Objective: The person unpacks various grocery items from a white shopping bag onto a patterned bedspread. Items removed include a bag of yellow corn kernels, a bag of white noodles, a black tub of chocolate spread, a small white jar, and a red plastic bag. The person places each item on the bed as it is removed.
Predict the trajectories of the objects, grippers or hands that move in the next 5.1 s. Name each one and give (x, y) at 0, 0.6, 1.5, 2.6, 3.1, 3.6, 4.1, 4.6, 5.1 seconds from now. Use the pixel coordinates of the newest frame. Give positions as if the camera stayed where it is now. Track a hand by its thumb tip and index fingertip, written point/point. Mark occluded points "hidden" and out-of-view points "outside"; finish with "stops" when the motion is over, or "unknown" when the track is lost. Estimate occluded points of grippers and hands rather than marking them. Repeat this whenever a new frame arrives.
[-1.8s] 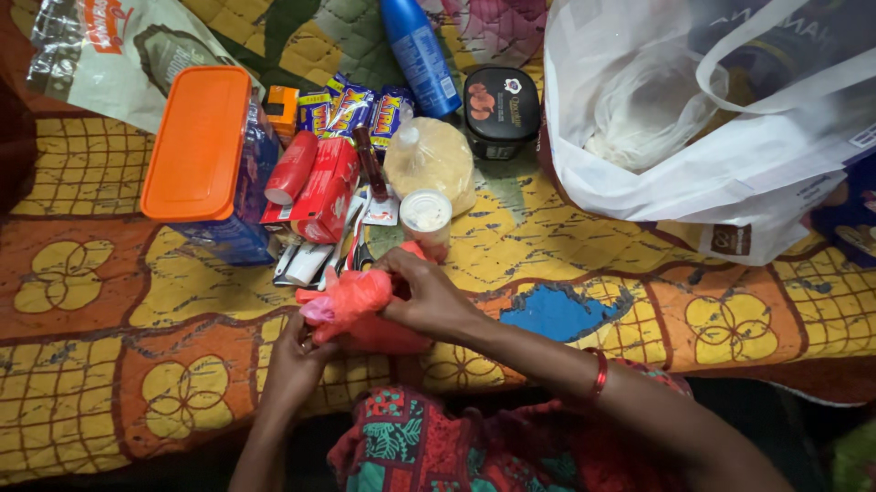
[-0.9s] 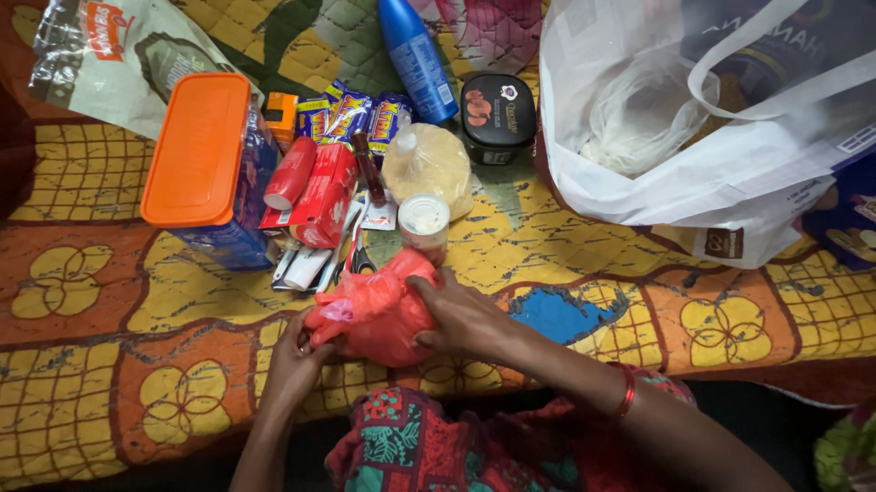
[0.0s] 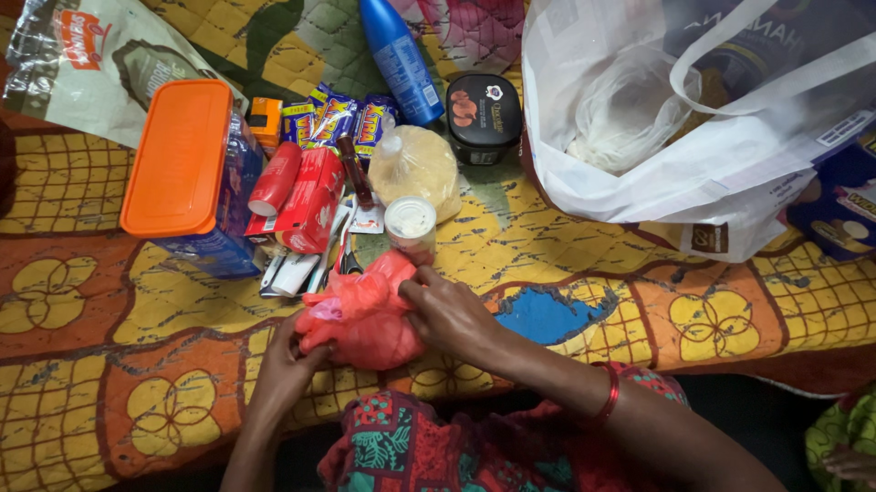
red plastic bag: (361, 318) (361, 318) (367, 319) (356, 320) (308, 330) (318, 331) stops
left hand: (329, 348)/(318, 312) (333, 353)/(322, 305) (358, 332)/(346, 284) (340, 321)/(330, 302) (258, 320)/(255, 307) (270, 328)/(270, 289) (332, 267)/(345, 240) (434, 249)/(438, 199) (517, 191)/(529, 153)
right hand: (408, 317)/(413, 297) (400, 323)/(398, 288) (387, 330)/(384, 289) (387, 333)/(386, 276) (380, 343)/(372, 300) (385, 329)/(377, 297) (424, 247)/(419, 220) (449, 228)/(446, 203) (527, 172)/(524, 156)

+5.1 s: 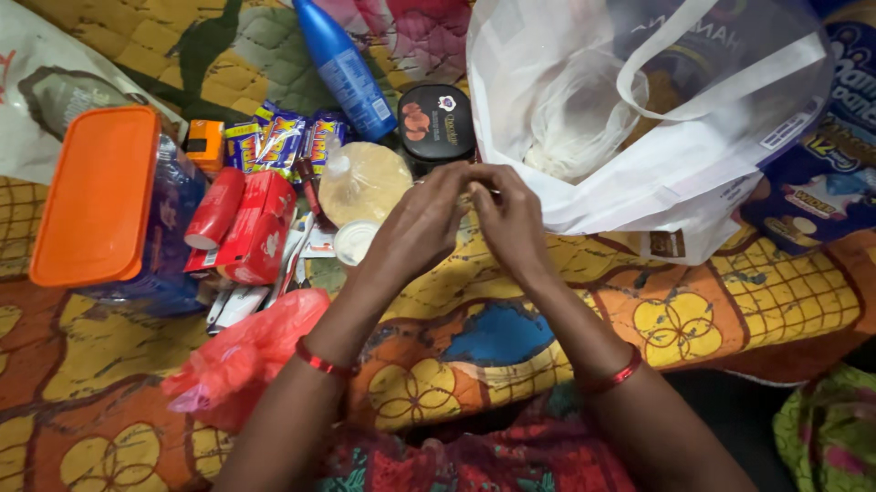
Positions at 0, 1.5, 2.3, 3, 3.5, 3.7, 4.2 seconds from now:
large white shopping bag: (643, 123) (664, 123) (664, 124) (662, 123) (660, 120) (659, 120) (656, 130)
small white plastic bag of food: (580, 118) (601, 117) (604, 121) (602, 120) (603, 119) (603, 118) (599, 124)
left hand: (463, 207)/(472, 167) (576, 179)/(585, 166) (552, 190)/(557, 175) (551, 199)/(558, 183) (539, 207)/(548, 188) stops
right hand: (473, 185)/(469, 168) (587, 177)/(590, 170) (578, 178)/(595, 158) (584, 171)/(588, 168) (574, 176)/(570, 168) (574, 177)/(569, 170) (568, 180)/(566, 174)

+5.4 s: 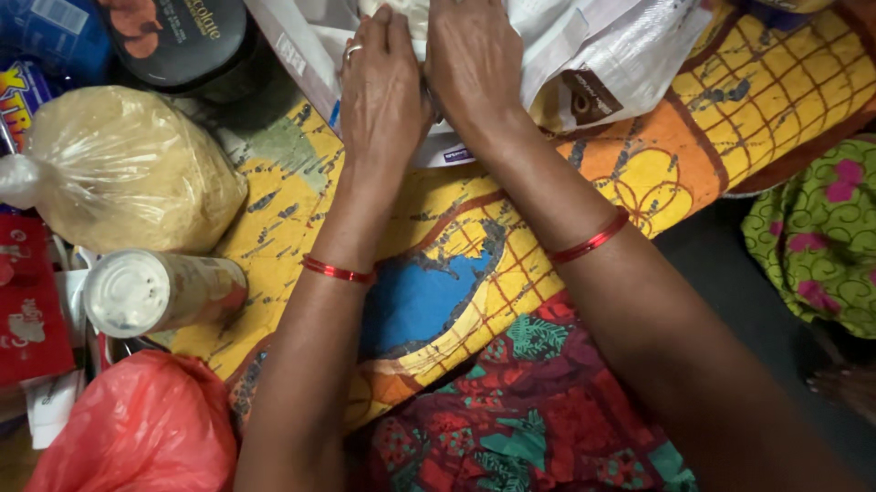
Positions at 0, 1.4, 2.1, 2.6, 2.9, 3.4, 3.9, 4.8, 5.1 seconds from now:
large white shopping bag: (561, 55) (544, 19) outside outside outside outside outside outside outside
small white plastic bag of food: (411, 11) outside outside outside outside outside outside outside outside
left hand: (414, 81)/(395, 15) (411, 33)/(388, 10) (415, 27)/(384, 5) (396, 39)/(385, 15) (408, 33)/(388, 16) (419, 31)/outside (412, 21)/outside (408, 27)/outside (384, 29)/outside
right hand: (446, 33)/(447, 17) (430, 19)/outside (426, 28)/outside (436, 7)/outside (435, 19)/outside outside (440, 12)/outside (444, 16)/outside (422, 21)/outside

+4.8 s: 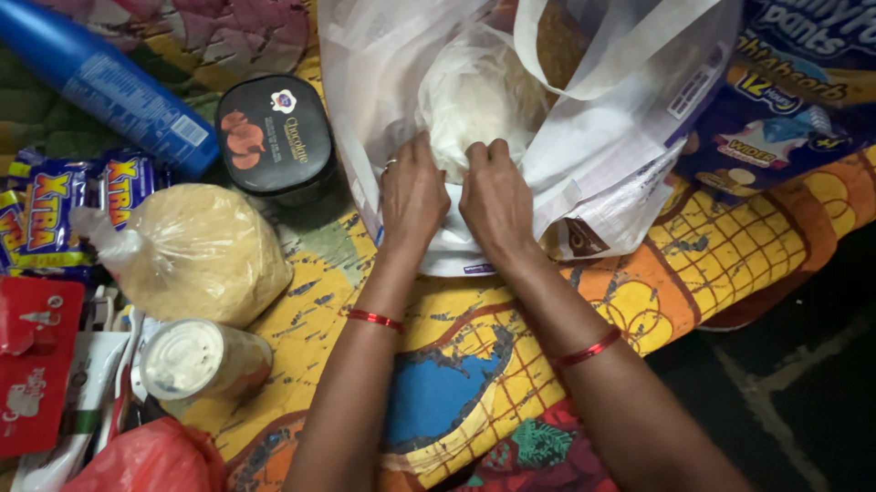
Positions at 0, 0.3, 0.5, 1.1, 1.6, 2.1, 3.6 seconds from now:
large white shopping bag: (527, 116) (521, 109) (521, 112) (518, 117) (528, 141) (529, 121) (502, 53)
small white plastic bag of food: (471, 98) (458, 95) (457, 94) (463, 96) (462, 115) (480, 96) (475, 86)
left hand: (440, 173)/(421, 132) (422, 173)/(410, 136) (426, 174)/(411, 141) (434, 177)/(418, 141) (431, 182)/(419, 144) (439, 184)/(430, 153) (436, 197)/(426, 143)
right hand: (472, 173)/(476, 159) (456, 176)/(456, 143) (452, 171)/(450, 142) (462, 174)/(457, 138) (447, 175)/(439, 163) (459, 175)/(460, 167) (454, 169)/(453, 158)

